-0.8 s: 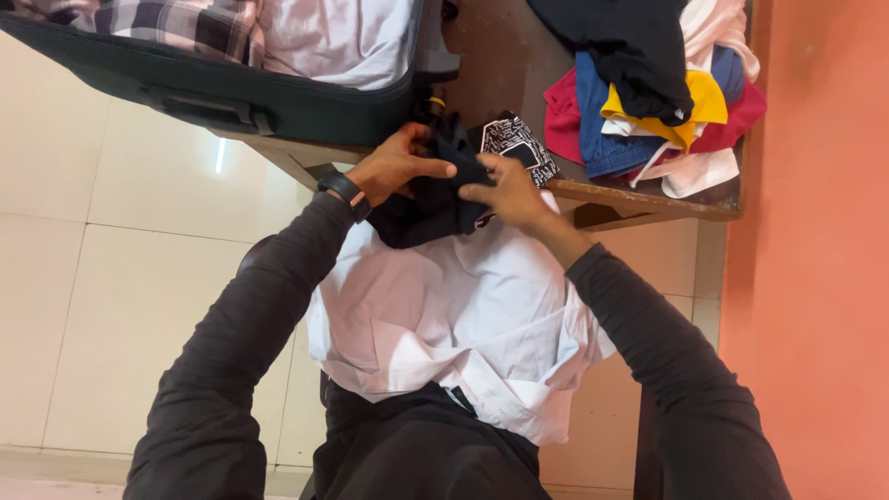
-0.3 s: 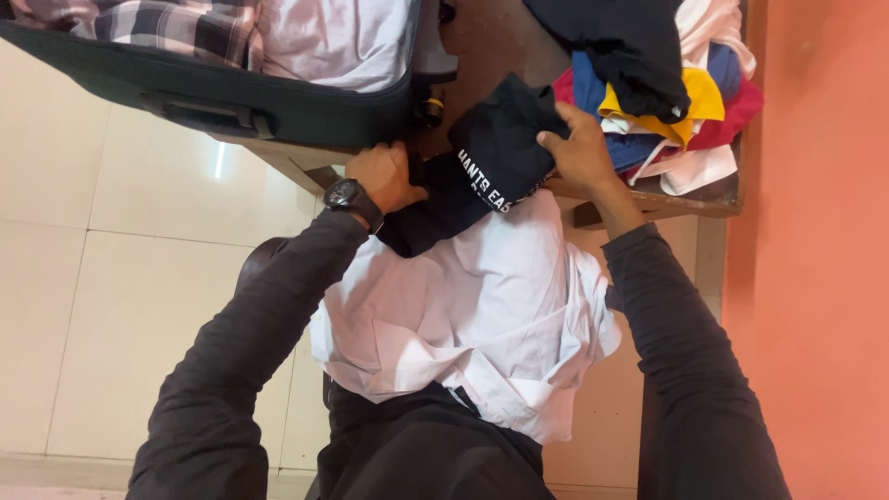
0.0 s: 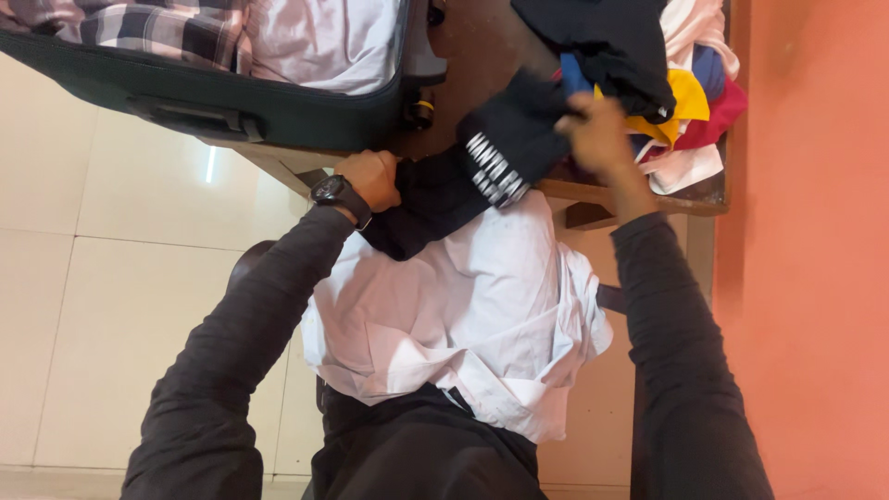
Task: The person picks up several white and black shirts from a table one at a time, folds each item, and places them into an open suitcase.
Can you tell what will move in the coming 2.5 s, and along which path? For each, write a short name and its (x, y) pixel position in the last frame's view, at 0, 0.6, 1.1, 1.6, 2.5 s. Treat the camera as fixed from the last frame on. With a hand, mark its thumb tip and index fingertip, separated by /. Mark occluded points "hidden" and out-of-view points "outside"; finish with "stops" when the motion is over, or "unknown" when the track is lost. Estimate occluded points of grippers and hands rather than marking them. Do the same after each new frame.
black T-shirt with white print: (472, 169) (519, 130) (521, 133) (507, 138) (488, 157)
left hand: (396, 194)/(386, 169) (411, 164)/(409, 144) (416, 181)/(409, 155) (390, 183)/(389, 176) (422, 173)/(422, 169)
right hand: (567, 121)/(572, 96) (626, 98)/(672, 62) (575, 127)/(587, 115) (550, 147)/(557, 152) (563, 132)/(574, 140)

